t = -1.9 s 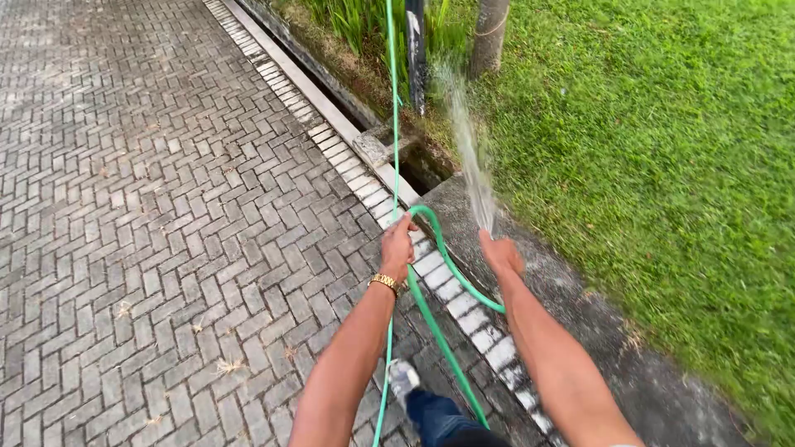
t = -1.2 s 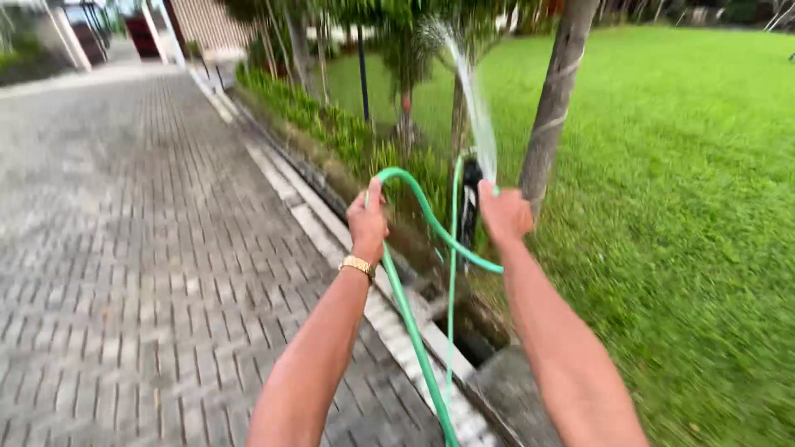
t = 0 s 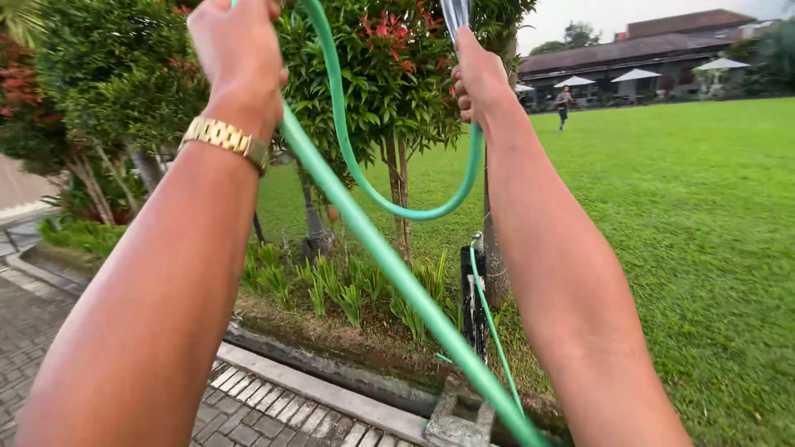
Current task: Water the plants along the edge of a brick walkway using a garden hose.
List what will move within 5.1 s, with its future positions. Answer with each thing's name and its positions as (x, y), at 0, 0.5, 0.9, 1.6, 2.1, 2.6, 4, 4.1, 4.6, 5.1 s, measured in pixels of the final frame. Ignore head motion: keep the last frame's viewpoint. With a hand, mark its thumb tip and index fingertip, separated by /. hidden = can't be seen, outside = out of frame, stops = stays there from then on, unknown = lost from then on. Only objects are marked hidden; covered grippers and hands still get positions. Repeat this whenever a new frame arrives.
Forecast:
green garden hose: (354, 221) (351, 222) (353, 237) (366, 241) (366, 231) (376, 213) (262, 234) (263, 226) (265, 200) (262, 217)
left hand: outside/(270, 16) (243, 14)/(260, 67) (281, 38)/(293, 81) (280, 14)/(295, 59) (292, 55)/(303, 98) (270, 32)/(286, 72) (178, 91)/(188, 120) (179, 91)/(192, 119) (185, 91)/(201, 108) (206, 94)/(214, 110)
right hand: (457, 36)/(465, 77) (451, 68)/(460, 103) (449, 57)/(458, 91) outside/(529, 24) (466, 20)/(469, 63) (460, 13)/(467, 52) (358, 82)/(362, 115) (346, 83)/(350, 117) (340, 103)/(344, 126) (344, 88)/(357, 116)

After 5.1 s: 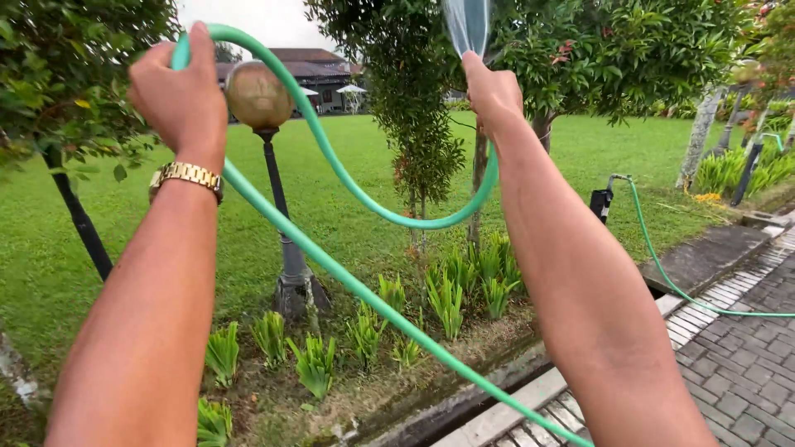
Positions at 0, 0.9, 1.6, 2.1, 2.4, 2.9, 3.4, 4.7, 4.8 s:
green garden hose: (317, 255) (312, 236) (308, 239) (322, 239) (338, 239) (354, 239) (359, 236) (352, 246) (350, 249)
left hand: (197, 24)/(202, 61) (306, 79)/(308, 109) (308, 82)/(309, 112) (329, 75)/(330, 105) (344, 65)/(343, 99) (365, 61)/(361, 96) (371, 55)/(367, 91) (333, 45)/(338, 82) (332, 56)/(336, 90)
right hand: (470, 55)/(471, 95) (442, 89)/(478, 115) (469, 84)/(472, 123) (484, 73)/(478, 104) (492, 73)/(486, 98) (488, 75)/(482, 100) (494, 68)/(486, 95) (504, 36)/(492, 72) (509, 37)/(498, 76)

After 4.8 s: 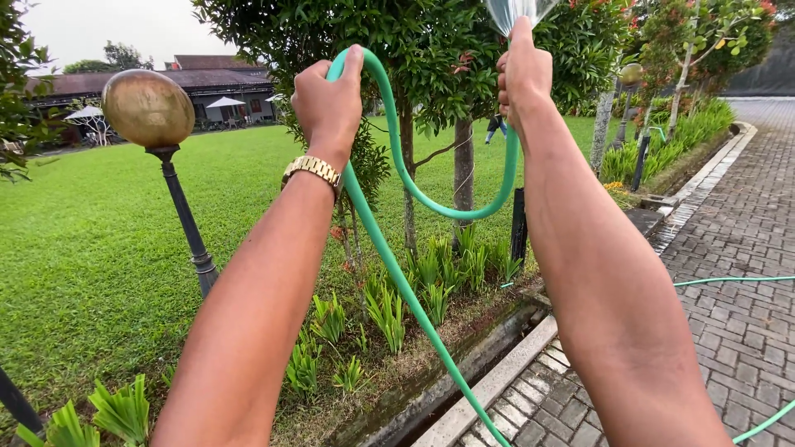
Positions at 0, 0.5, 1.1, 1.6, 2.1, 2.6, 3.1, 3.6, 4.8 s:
green garden hose: (385, 252) (388, 248) (403, 241) (385, 247) (376, 248) (365, 247) (378, 245) (423, 234) (450, 379)
left hand: (354, 48)/(354, 85) (357, 45)/(357, 86) (382, 53)/(382, 90) (366, 72)/(367, 105) (367, 78)/(366, 108) (364, 74)/(362, 104) (382, 75)/(380, 106) (416, 58)/(413, 90) (411, 282)/(418, 298)
right hand: (517, 27)/(510, 64) (499, 34)/(497, 68) (501, 60)/(501, 83) (489, 80)/(491, 102) (492, 110)/(497, 130) (510, 97)/(516, 120) (541, 80)/(549, 109) (566, 49)/(576, 74) (499, 226)/(514, 242)

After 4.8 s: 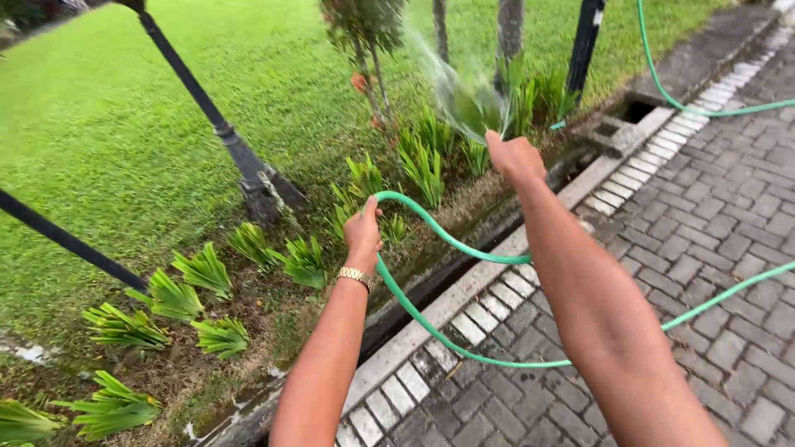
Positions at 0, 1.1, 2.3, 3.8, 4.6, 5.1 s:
green garden hose: (404, 300) (432, 324) (433, 309) (477, 325) (470, 328) (479, 322)
left hand: (373, 200)/(380, 217) (402, 231)/(409, 244) (401, 272)/(410, 282) (434, 277)/(441, 291) (432, 271)/(435, 286) (439, 270)/(444, 283)
right hand: (490, 132)/(513, 152) (492, 204)/(494, 228) (471, 253)/(467, 275) (534, 276)/(540, 304) (523, 287)/(535, 314) (518, 287)/(534, 308)

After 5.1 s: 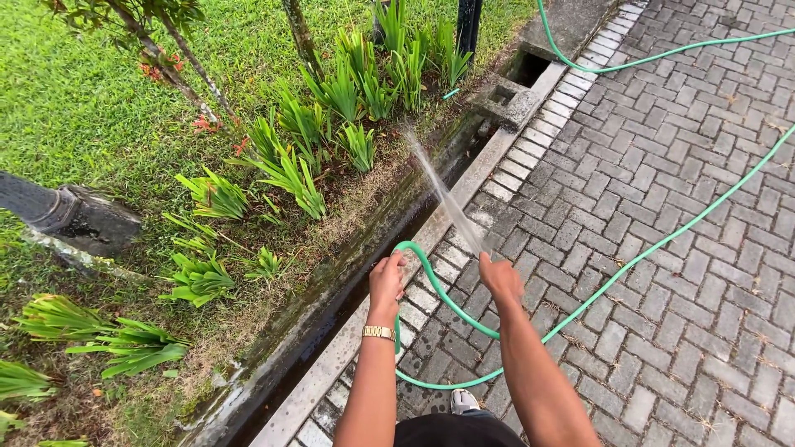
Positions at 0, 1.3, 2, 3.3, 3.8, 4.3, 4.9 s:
green garden hose: (445, 298) (475, 270) (468, 259) (477, 248) (481, 246) (476, 250) (475, 250)
left hand: (398, 254)/(405, 266) (419, 241)/(428, 253) (404, 254)/(415, 263) (412, 254)/(425, 261) (419, 257)/(431, 264) (417, 259)/(431, 265) (412, 261)/(425, 267)
right hand: (483, 253)/(500, 269) (502, 229)/(520, 243) (488, 214)/(507, 223) (482, 204)/(501, 206) stops

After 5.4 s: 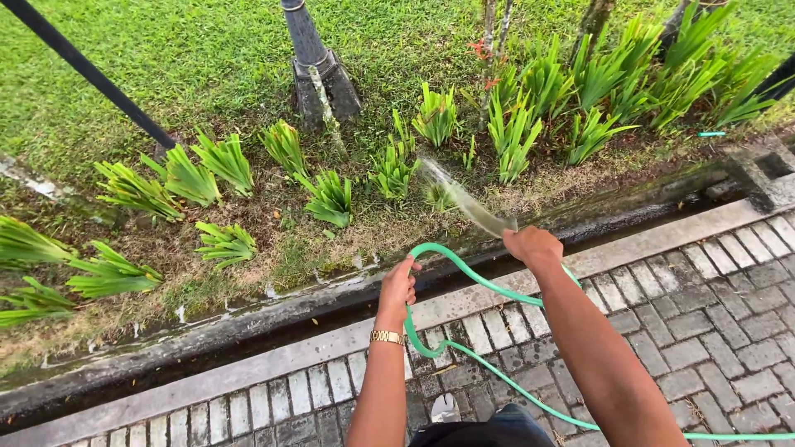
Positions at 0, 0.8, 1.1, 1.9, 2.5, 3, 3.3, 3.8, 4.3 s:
green garden hose: (472, 274) (482, 272) (477, 266) (468, 249) (469, 252) (463, 250) (469, 264) (461, 259) (453, 257)
left hand: (408, 257)/(418, 270) (419, 266)/(428, 278) (413, 268)/(423, 279) (393, 261)/(407, 270) (400, 267)/(413, 274) (395, 267)/(408, 273) (408, 277)/(420, 283) (406, 270)/(418, 277) (403, 264)/(414, 273)
right hand: (507, 231)/(527, 243) (496, 222)/(513, 231) (490, 217)/(505, 224) (479, 195)/(495, 204) (483, 191)/(502, 198) (477, 204)/(496, 209) (477, 210)/(494, 217) (479, 216)/(494, 224) (469, 215)/(484, 224)

